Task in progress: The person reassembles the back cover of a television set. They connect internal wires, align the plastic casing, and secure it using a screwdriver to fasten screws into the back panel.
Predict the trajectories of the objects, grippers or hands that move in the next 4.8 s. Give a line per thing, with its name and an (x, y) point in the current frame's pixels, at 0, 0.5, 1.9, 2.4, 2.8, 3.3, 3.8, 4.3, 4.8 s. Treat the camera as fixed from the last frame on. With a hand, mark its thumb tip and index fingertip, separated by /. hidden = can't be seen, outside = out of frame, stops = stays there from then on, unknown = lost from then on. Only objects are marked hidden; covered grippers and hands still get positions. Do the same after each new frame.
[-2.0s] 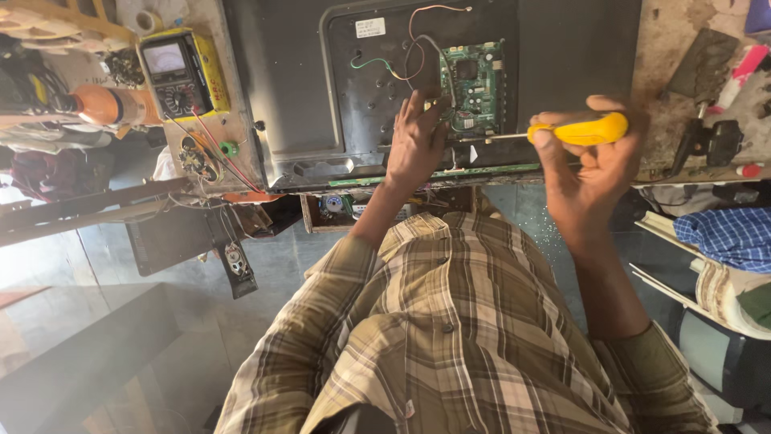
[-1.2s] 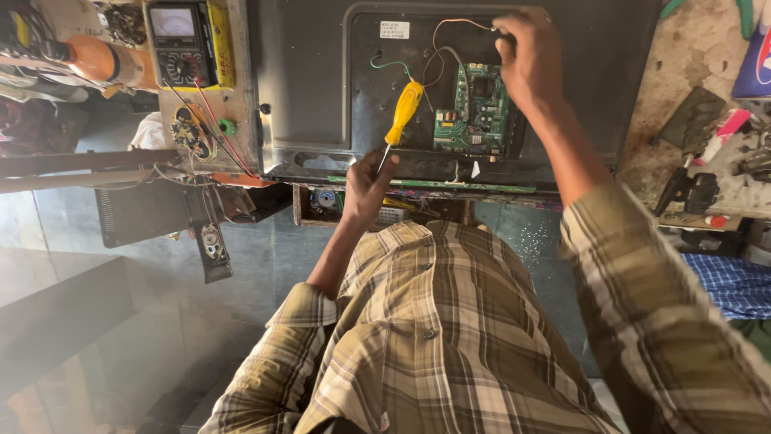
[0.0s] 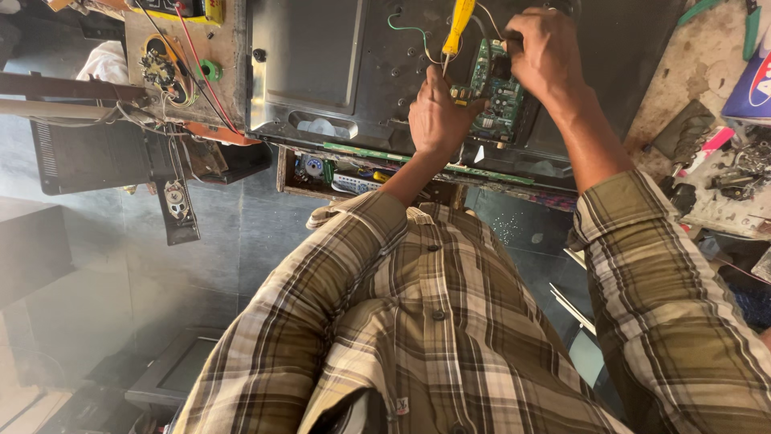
yellow-handled screwdriver: (455, 34) (459, 33) (304, 150) (376, 221) (414, 217) (453, 191) (467, 180) stops
black plastic TV back cover: (111, 152) (111, 152) (111, 152) (111, 152) (111, 152) (111, 152) (111, 152) (141, 172) (141, 161)
left hand: (486, 104)/(443, 83) (477, 105)/(445, 82) (338, 194)/(326, 186) (361, 242)/(366, 240) (334, 247)/(334, 241) (274, 245)/(278, 245) (130, 259)/(131, 258) (122, 190)/(113, 203) (118, 181)/(125, 186)
right hand: (510, 44)/(511, 41) (512, 45)/(512, 41) (483, 123)/(471, 108) (386, 223)/(379, 211) (434, 215)/(432, 210) (465, 175)/(457, 176) (467, 194)/(462, 195) (446, 287)/(453, 285) (451, 318)/(460, 321)

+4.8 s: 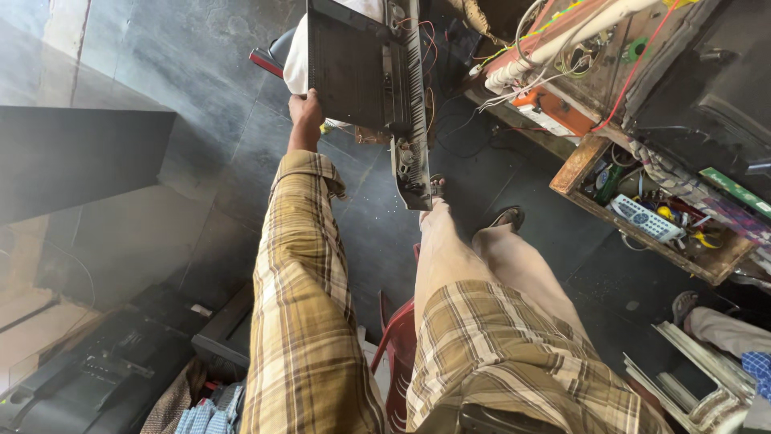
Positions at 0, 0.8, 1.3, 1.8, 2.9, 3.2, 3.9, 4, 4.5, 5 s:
black plastic TV back cover: (361, 72) (372, 193) (479, 298) outside outside outside hidden hidden outside hidden
orange speaker wires: (429, 39) (434, 98) (449, 89) (625, 197) outside outside outside outside outside (765, 48)
white ribbon cable with button strip: hidden hidden hidden (683, 267) hidden hidden outside outside outside outside
left hand: (316, 81)/(312, 89) (307, 201)/(306, 190) (411, 352)/(395, 335) (428, 360)/(490, 356) (583, 406)/(587, 298) (542, 324)/(582, 290) (596, 368)/(614, 267) (603, 376)/(618, 272) (533, 307)/(564, 244) (715, 382)/(682, 215)
right hand: (599, 375)/(597, 379) (581, 281)/(571, 271) (504, 226)/(507, 228) (652, 354)/(649, 363) outside outside outside outside outside outside

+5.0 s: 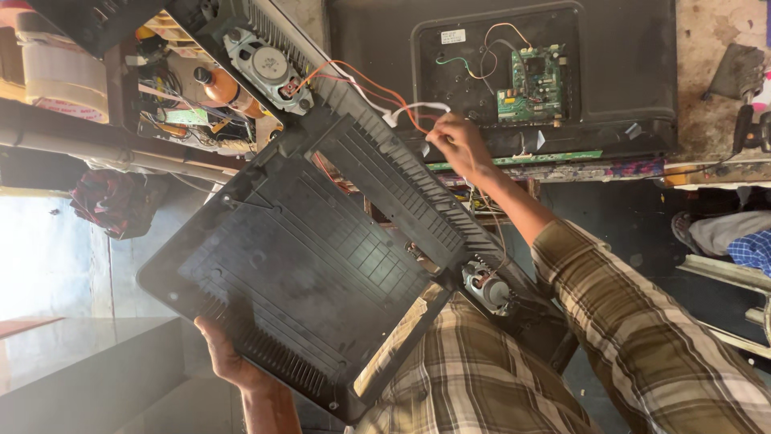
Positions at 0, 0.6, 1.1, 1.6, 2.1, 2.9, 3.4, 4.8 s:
black plastic TV back cover: (325, 247) (327, 246) (335, 248) (334, 248) (346, 258) (381, 242) (392, 220) (425, 221)
orange speaker wires: (404, 102) (441, 96) (451, 104) (447, 133) (464, 134) (496, 86) (483, 115) (453, 118)
white ribbon cable with button strip: (428, 106) (451, 138) (452, 145) (426, 153) (445, 169) (317, 95) (384, 175) hidden
left hand: (195, 321)/(213, 264) (206, 304)/(228, 256) (215, 298)/(236, 255) (220, 291)/(238, 251) (240, 274)/(269, 243) (293, 247)/(308, 221) (315, 237)/(335, 220) (385, 235)/(376, 228)
right hand: (435, 134)/(434, 139) (487, 106)/(459, 135) (504, 122)/(474, 137) (488, 163)/(491, 161) (576, 170)/(566, 130) (606, 40)/(638, 46) (575, 88)/(579, 88) (478, 42)/(487, 42)

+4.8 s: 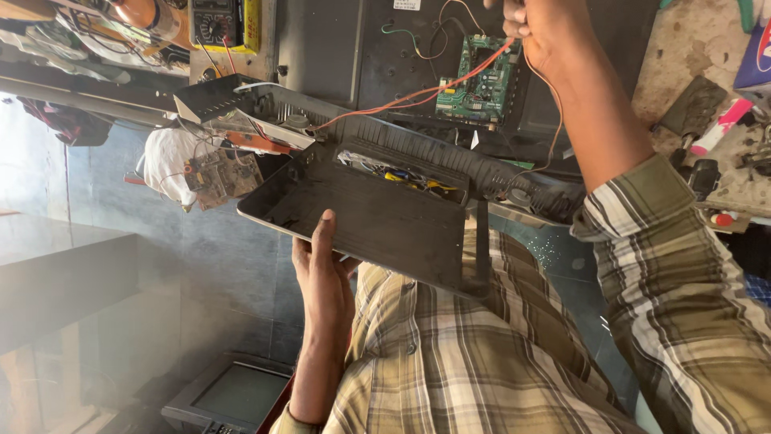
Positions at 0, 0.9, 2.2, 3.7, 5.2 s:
orange speaker wires: (452, 84) (442, 123) (425, 53) (440, 68) (442, 90)
left hand: (327, 218)/(326, 203) (332, 223)/(330, 213) (345, 212)/(338, 205) stops
right hand: outside (514, 95)/(528, 92) outside (522, 40)/(520, 35) (523, 38)/(512, 32)

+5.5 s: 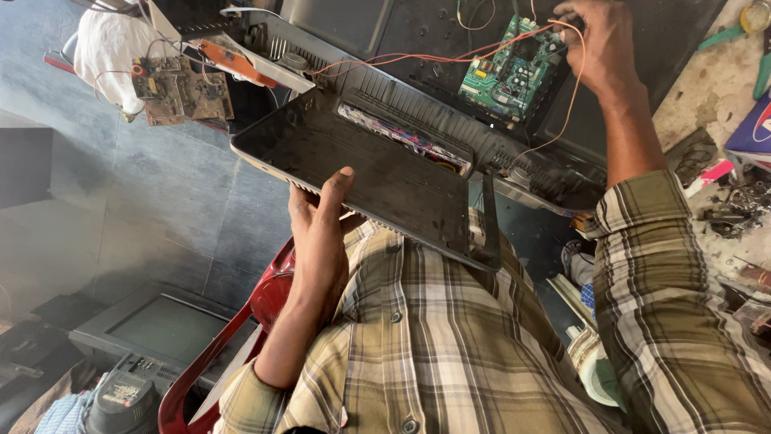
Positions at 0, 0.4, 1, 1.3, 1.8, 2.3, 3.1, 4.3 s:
black plastic TV back cover: (381, 165) (379, 163) (382, 166) (384, 170) (383, 170) (387, 174) (371, 174) (510, 143)
orange speaker wires: (464, 59) (467, 59) (476, 62) (481, 52) (477, 52) (476, 52) stops
left hand: (342, 173)/(329, 160) (342, 173)/(329, 160) (343, 175)/(330, 163) (343, 181)/(332, 168) (343, 181)/(332, 171) (350, 183)/(336, 168) (357, 186)/(337, 169) (360, 158)/(342, 144)
right hand: (569, 28)/(562, 16) (565, 27)/(559, 21) (564, 113)/(563, 102) (525, 128)/(531, 124) (531, 102)/(545, 94) (531, 98)/(543, 94) (394, 268)/(403, 229) (621, 207)/(613, 192)

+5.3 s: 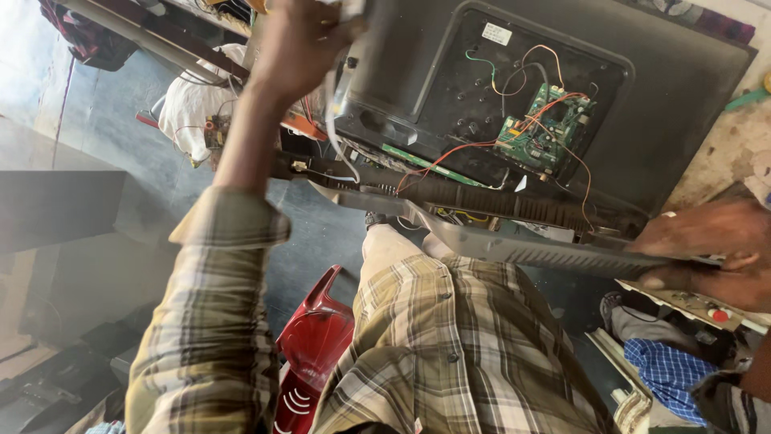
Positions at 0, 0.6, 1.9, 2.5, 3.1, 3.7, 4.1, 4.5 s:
black plastic TV back cover: (506, 235) (518, 229) (485, 227) (505, 239) (498, 236) (496, 233) (498, 227) (498, 226)
white ribbon cable with button strip: (330, 115) (482, 51) (502, 55) (502, 55) (442, 58) (491, 69) (550, 64) (549, 77)
left hand: (354, 31)/(342, 7) (478, 109)/(502, 69) (384, 132)/(372, 129) (390, 130)/(378, 122) (398, 123)/(385, 122) (398, 115)/(383, 111) stops
right hand: (651, 283)/(628, 265) (630, 279)/(607, 257) (564, 335)/(543, 326) (533, 181)/(525, 168) (443, 71)/(439, 50) (469, 81)/(463, 73) (546, 115)/(537, 90) (534, 123)/(530, 118)

